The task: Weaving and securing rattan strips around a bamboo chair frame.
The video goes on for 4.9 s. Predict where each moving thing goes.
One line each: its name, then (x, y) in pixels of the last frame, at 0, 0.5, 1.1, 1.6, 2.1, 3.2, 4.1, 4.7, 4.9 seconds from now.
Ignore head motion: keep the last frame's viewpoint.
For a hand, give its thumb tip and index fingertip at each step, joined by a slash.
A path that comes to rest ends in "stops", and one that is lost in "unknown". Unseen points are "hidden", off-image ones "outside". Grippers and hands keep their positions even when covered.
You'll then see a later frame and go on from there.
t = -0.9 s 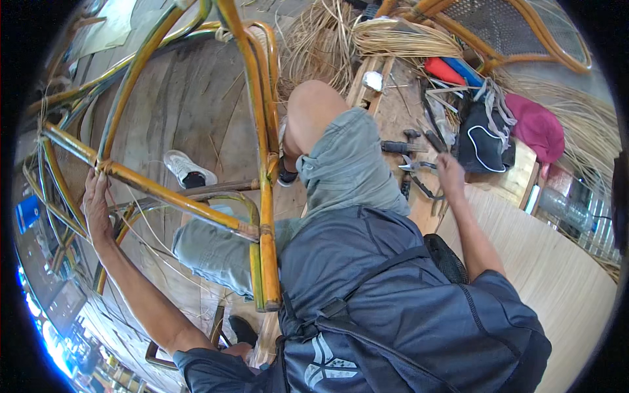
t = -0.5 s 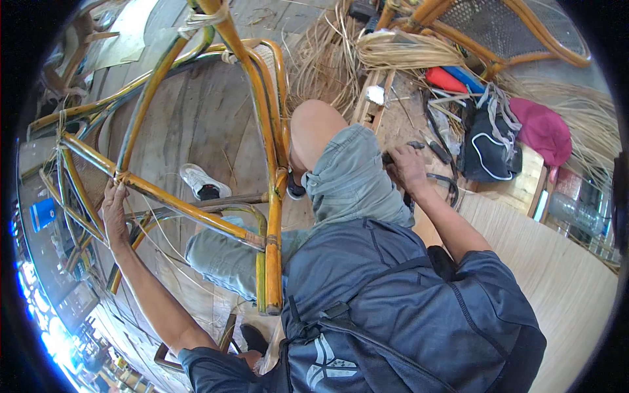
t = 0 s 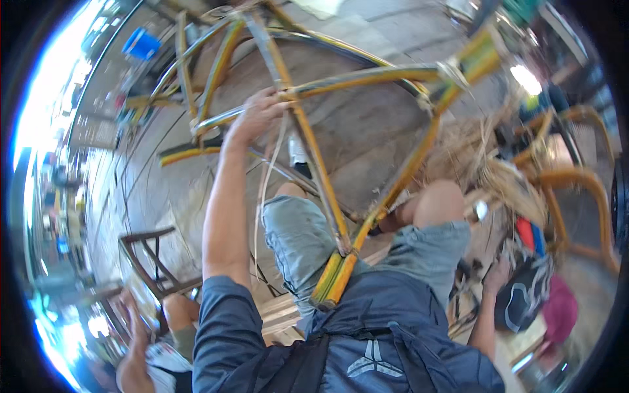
bamboo chair frame: (289, 95) (289, 98) (293, 98) (293, 98) (289, 99) (288, 97) (294, 92) (319, 78) (307, 90)
rattan binding strip: (272, 162) (276, 151) (279, 151) (279, 148) (271, 154) (273, 149) (297, 139) (403, 35) (306, 134)
small metal hand tool: hidden (306, 101) (294, 91) (297, 90) (294, 92) hidden hidden hidden hidden
left hand: (286, 106)/(288, 99) (285, 109)/(287, 110) (287, 107)/(291, 106) (287, 104)/(291, 101) (282, 108)/(290, 106) (270, 83)/(275, 102) (293, 102)/(288, 84) (307, 76)/(309, 71) (296, 91)/(299, 83)
right hand: (495, 259)/(500, 252) (313, 95)/(321, 91) (304, 80)/(305, 79) (302, 86)/(312, 79) (301, 88)/(311, 83) (481, 249)/(489, 240) (306, 78)/(306, 76) unknown

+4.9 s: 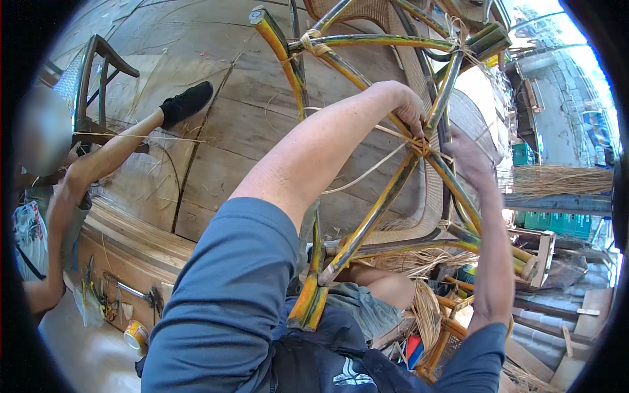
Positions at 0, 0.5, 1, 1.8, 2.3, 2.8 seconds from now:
rattan binding strip: (378, 164) (465, 162) (451, 153) (385, 170) (375, 165) (439, 144)
right hand: (450, 146)/(450, 132) (547, 177)/(550, 169) (549, 176)/(553, 180) (401, 203)/(395, 198) (453, 159)/(459, 136) (466, 150)/(470, 152)

